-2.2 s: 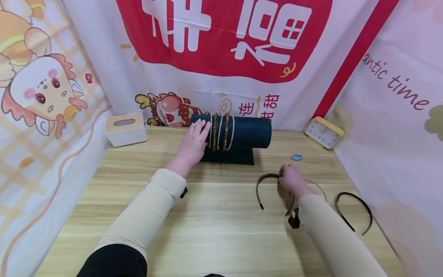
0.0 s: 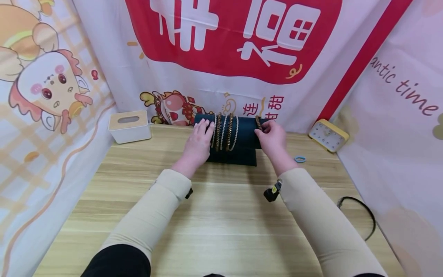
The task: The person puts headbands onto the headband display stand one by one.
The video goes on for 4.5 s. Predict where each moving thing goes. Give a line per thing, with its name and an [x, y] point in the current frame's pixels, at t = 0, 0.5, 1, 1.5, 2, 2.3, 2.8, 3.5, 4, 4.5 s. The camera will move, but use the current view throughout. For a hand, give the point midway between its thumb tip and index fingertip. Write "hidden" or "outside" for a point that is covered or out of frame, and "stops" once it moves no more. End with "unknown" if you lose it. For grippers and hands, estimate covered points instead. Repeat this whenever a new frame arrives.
brown beaded headband: [260, 126] [255, 129] [248, 129] [243, 130] stops
thin pale gold headband: [318, 191] [318, 191] [318, 191] [318, 191] [318, 191] [312, 183] [301, 177] [293, 144] [285, 129] [279, 129]
right hand: [255, 128] [249, 129] [242, 129] [241, 129] [309, 159] [313, 184] [308, 183] [292, 148] [281, 131] [275, 126]

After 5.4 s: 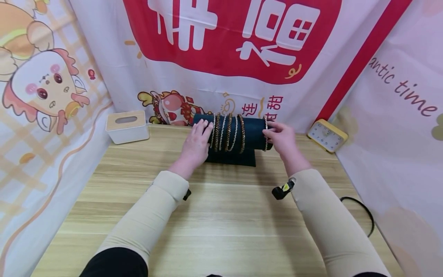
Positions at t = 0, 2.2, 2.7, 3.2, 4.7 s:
thin pale gold headband: [267, 132] [250, 133] stops
black rhinestone headband: [359, 202] [359, 202] [347, 198] [322, 157] [263, 132]

